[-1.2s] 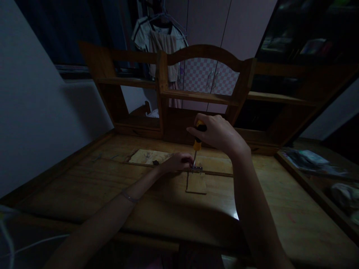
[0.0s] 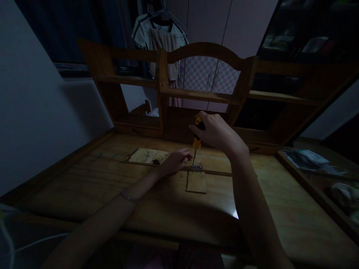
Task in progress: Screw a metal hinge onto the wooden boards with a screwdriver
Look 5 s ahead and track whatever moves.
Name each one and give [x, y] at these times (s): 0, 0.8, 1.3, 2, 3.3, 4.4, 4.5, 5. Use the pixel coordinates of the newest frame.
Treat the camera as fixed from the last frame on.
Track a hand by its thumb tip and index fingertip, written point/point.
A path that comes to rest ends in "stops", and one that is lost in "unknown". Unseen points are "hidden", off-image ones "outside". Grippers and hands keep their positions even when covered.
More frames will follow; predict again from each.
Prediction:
left hand: [185, 159]/[191, 160] [186, 159]/[191, 161] [185, 159]/[191, 161] [186, 159]/[191, 161] [191, 164]/[193, 163] [198, 171]/[192, 164] [197, 172]/[192, 165] [197, 175]/[192, 165]

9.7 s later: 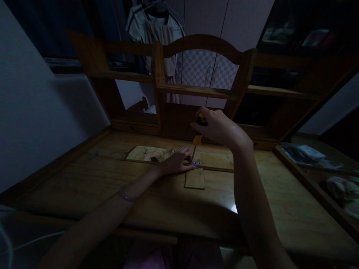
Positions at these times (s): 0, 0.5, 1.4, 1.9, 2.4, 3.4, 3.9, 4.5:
right hand: [193, 124]/[196, 118] [193, 124]/[197, 118] [196, 126]/[194, 117] [194, 125]/[192, 115] [195, 125]/[192, 111] [208, 116]/[201, 115] [210, 119]/[204, 116] [204, 114]/[204, 117]

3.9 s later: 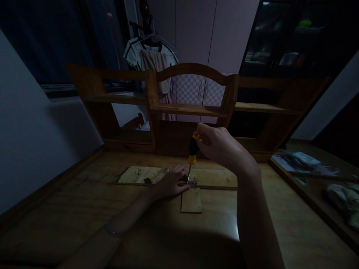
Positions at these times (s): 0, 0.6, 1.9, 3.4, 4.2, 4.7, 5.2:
right hand: [201, 141]/[195, 138] [195, 137]/[195, 139] [189, 141]/[186, 143] [185, 145]/[186, 141] [186, 144]/[186, 142] [183, 146]/[186, 139] [178, 145]/[187, 140]

